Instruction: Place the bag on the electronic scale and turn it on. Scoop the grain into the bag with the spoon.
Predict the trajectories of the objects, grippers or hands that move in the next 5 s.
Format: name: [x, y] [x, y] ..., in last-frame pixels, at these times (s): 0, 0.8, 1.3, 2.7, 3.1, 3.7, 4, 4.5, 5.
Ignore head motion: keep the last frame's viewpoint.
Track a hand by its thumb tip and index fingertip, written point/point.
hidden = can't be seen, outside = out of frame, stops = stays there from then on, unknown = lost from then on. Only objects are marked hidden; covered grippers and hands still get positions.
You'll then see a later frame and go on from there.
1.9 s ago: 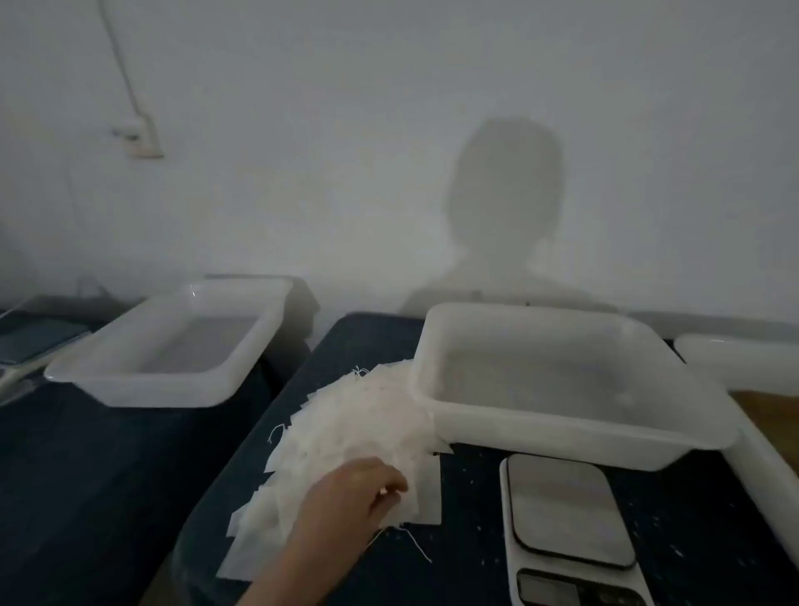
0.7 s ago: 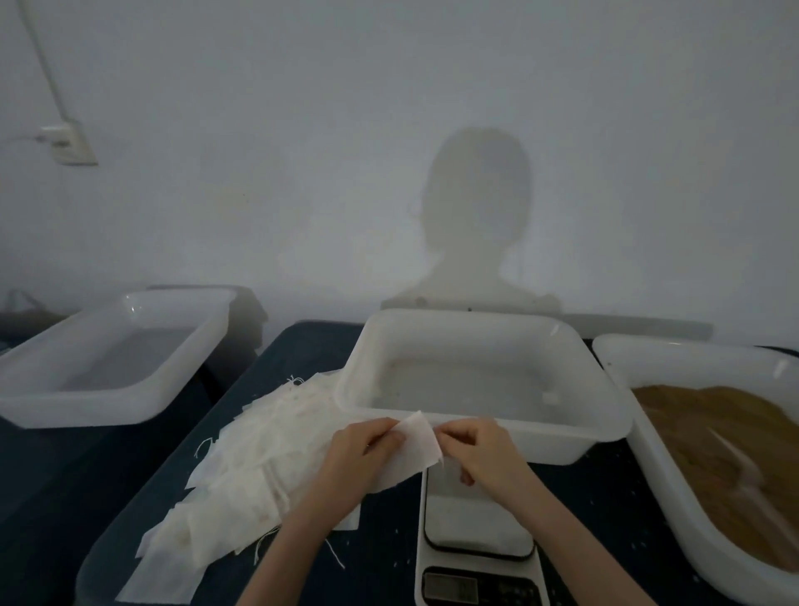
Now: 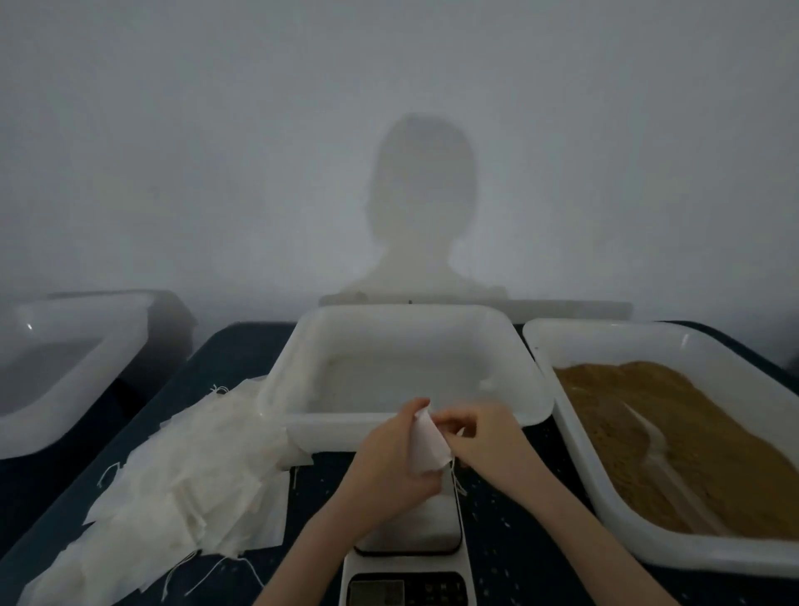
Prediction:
small white drawstring bag: [427, 447] [470, 440] [498, 439] [495, 438] [478, 417] [458, 425] [457, 430] [452, 429] [450, 419]
clear plastic scoop: [657, 457] [657, 457] [666, 462] [655, 414] [633, 404] [575, 424] [552, 439] [538, 433] [512, 380]
left hand: [447, 472]/[430, 393] [472, 459]/[468, 446] [493, 461]/[497, 449] [499, 459]/[507, 443] [487, 435]/[489, 401] [463, 445]/[468, 405] [471, 452]/[472, 404] [482, 461]/[467, 393] [488, 434]/[469, 403]
right hand: [431, 428]/[415, 423] [480, 437]/[479, 450] [656, 477]/[713, 495] [690, 457]/[672, 443] [660, 433]/[642, 425] [616, 447]/[593, 436] [587, 457]/[569, 451] [563, 450]/[547, 438] [532, 354]/[506, 326]

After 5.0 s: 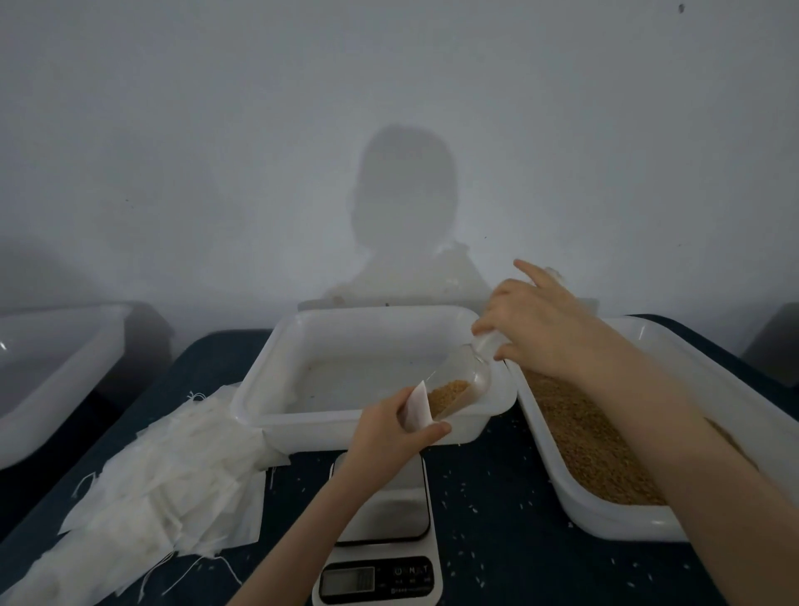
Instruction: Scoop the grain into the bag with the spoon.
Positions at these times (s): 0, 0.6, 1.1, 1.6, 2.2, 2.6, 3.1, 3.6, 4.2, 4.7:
small white drawstring bag: [416, 412] [415, 407] [442, 412] [488, 407] [491, 420] [462, 417] [418, 422] [397, 426] [407, 422] [405, 418]
clear plastic scoop: [467, 371] [474, 373] [599, 392] [647, 434] [610, 427] [608, 403] [539, 389] [483, 410] [467, 392] [464, 373]
left hand: [450, 424]/[434, 396] [447, 417]/[432, 392] [469, 425]/[461, 396] [521, 416]/[511, 393] [524, 425]/[515, 413] [495, 415]/[486, 406] [448, 424]/[441, 412] [430, 438]/[420, 413] [439, 436]/[427, 401] [438, 422]/[428, 390]
right hand: [488, 347]/[465, 322] [495, 359]/[472, 329] [627, 405]/[617, 378] [675, 429]/[672, 416] [642, 447]/[631, 427] [642, 426]/[631, 395] [568, 406]/[559, 378] [513, 414]/[499, 391] [489, 372]/[465, 347] [489, 351]/[459, 327]

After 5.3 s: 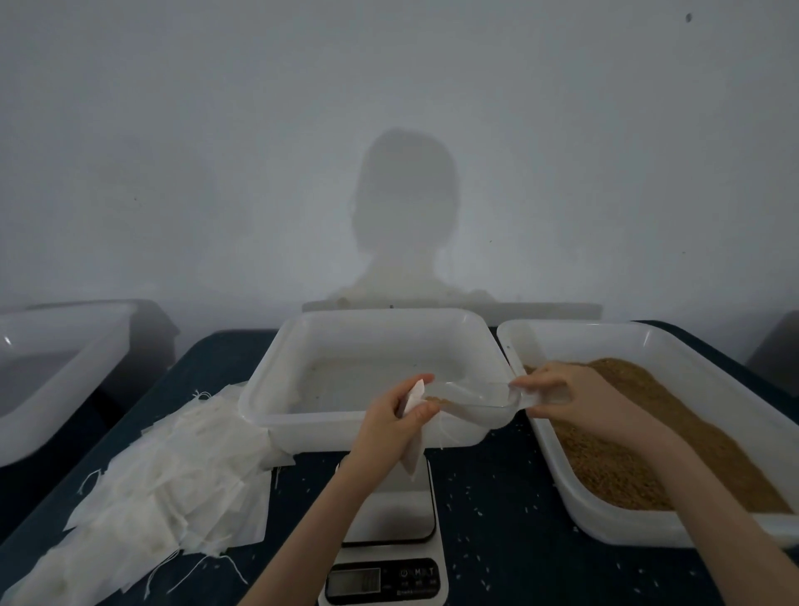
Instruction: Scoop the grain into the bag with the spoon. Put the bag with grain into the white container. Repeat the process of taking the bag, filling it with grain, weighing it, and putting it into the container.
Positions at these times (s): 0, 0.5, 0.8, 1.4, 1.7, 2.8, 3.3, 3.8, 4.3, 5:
small white drawstring bag: [413, 429] [411, 444] [411, 462] [384, 469] [375, 474] [364, 482] [366, 395] [375, 396] [375, 407] hidden
clear plastic scoop: [492, 400] [566, 388] [586, 416] [588, 440] [590, 454] stops
left hand: [435, 400]/[436, 374] [439, 402]/[436, 409] [417, 443]/[424, 437] [361, 469]/[374, 447] [330, 467]/[345, 453] [347, 470]/[360, 456] [356, 362]/[366, 365] [365, 386]/[370, 386] [371, 403]/[365, 417] [227, 481]/[231, 458]
right hand: [522, 411]/[505, 383] [572, 410]/[572, 379] [607, 443]/[614, 424] [521, 399]/[522, 401] [411, 463]/[407, 466] [342, 501]/[352, 474] [350, 409]/[372, 387] [376, 390]/[381, 388] [376, 395]/[386, 413] [284, 468]/[305, 489]

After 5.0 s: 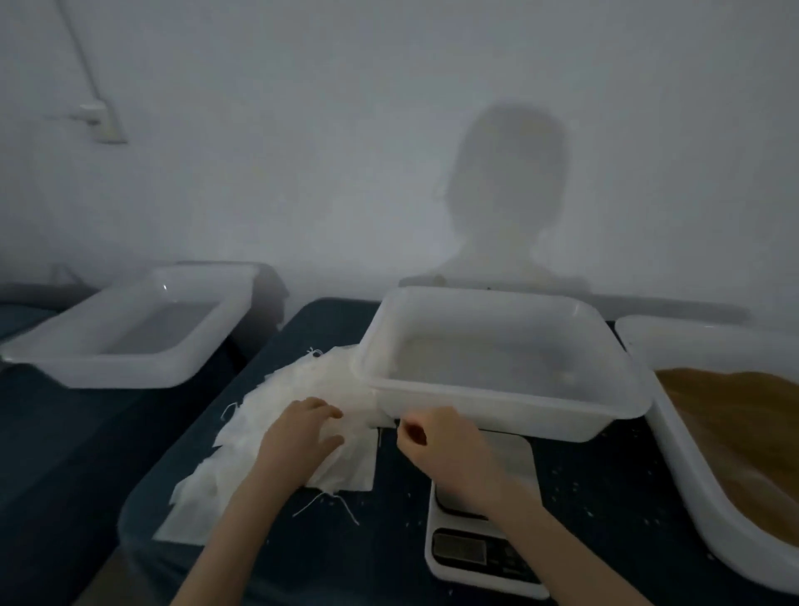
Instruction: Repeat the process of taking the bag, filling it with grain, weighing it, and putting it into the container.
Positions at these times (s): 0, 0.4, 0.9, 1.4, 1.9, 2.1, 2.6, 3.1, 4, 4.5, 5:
small white drawstring bag: [346, 461] [351, 460] [348, 448] [376, 431] [372, 423] [368, 424] [420, 445] [444, 429] [505, 431] [556, 430] [559, 428]
left hand: [340, 432]/[344, 411] [392, 466]/[376, 458] [358, 453]/[358, 457] [366, 398]/[376, 403] [338, 398]/[351, 402] [348, 398]/[327, 386] [444, 452]/[438, 391] [464, 424]/[467, 405] [528, 451]/[522, 398] [557, 445]/[544, 438] [556, 444]/[542, 437]
right hand: [397, 428]/[417, 452] [387, 455]/[395, 476] [395, 456]/[410, 483] [398, 429]/[395, 409] [397, 415]/[399, 408] [389, 408]/[392, 403] [408, 397]/[417, 392] [458, 406]/[452, 410] [507, 407]/[499, 411] [563, 426]/[557, 426] [748, 459]/[772, 469]

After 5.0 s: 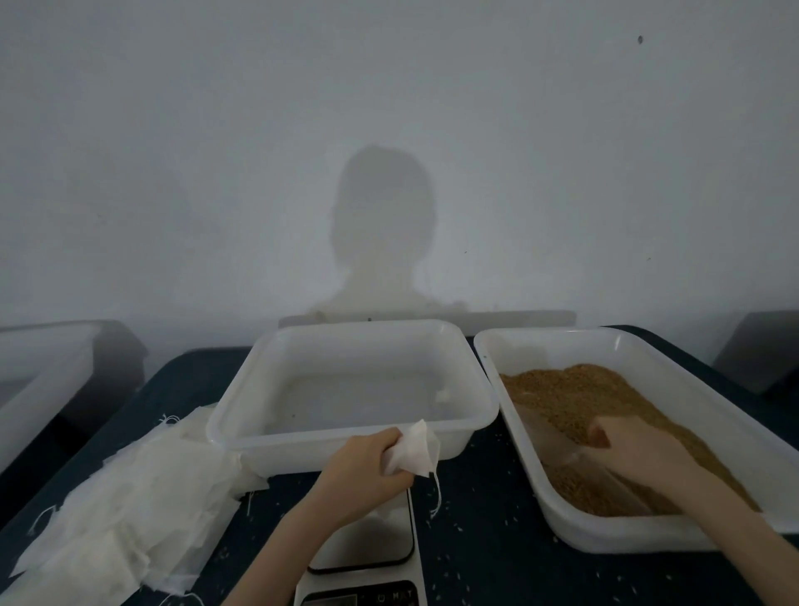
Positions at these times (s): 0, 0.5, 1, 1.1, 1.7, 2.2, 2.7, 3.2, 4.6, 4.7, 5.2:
small white drawstring bag: [411, 455] [415, 457] [420, 458] [421, 460] [408, 460] [405, 463] [391, 459] [375, 468] [371, 455] [371, 456] [368, 451]
clear plastic scoop: [568, 454] [568, 441] [600, 443] [581, 445] [574, 420] [574, 412] [498, 430] [461, 459] [405, 392] [402, 392] [432, 400]
left hand: [415, 470]/[404, 466] [418, 470]/[410, 470] [426, 470]/[419, 468] [429, 471]/[423, 470] [418, 471]/[413, 463] [413, 475]/[411, 470] [405, 473]/[406, 454] [390, 482]/[389, 457] [399, 446]/[382, 422] [398, 443]/[382, 418] [397, 439]/[387, 418]
right hand: [568, 444]/[586, 448] [610, 458]/[612, 468] [651, 441]/[626, 444] [633, 446]/[601, 445] [626, 458]/[604, 436] [620, 452]/[601, 426] [556, 460]/[523, 429] [521, 471]/[484, 456] [429, 344]/[400, 353] [435, 346]/[406, 359] [454, 378]/[428, 353]

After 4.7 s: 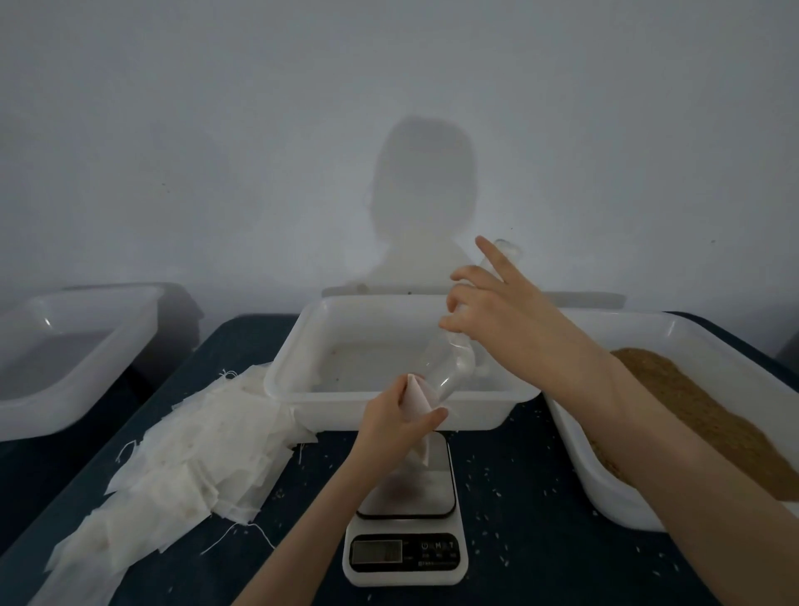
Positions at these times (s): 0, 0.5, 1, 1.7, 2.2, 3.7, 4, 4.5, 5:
small white drawstring bag: [418, 419] [416, 413] [451, 418] [464, 424] [461, 424] [444, 413] [449, 416] [457, 417] [456, 413]
clear plastic scoop: [453, 359] [481, 368] [613, 377] [655, 427] [658, 415] [521, 395] [512, 396] [498, 361] [496, 352]
left hand: [445, 408]/[429, 383] [445, 404]/[434, 384] [477, 442]/[466, 377] [475, 430]/[485, 387] [473, 430]/[482, 385] [474, 421]/[457, 366] [483, 430]/[463, 372] [490, 411]/[464, 370] [485, 404]/[461, 364]
right hand: [488, 316]/[457, 328] [504, 349]/[479, 323] [655, 389]/[634, 363] [684, 420]/[670, 413] [693, 429]/[676, 407] [558, 389]/[535, 368] [550, 386]/[523, 362] [556, 339]/[504, 328] [571, 331]/[517, 320]

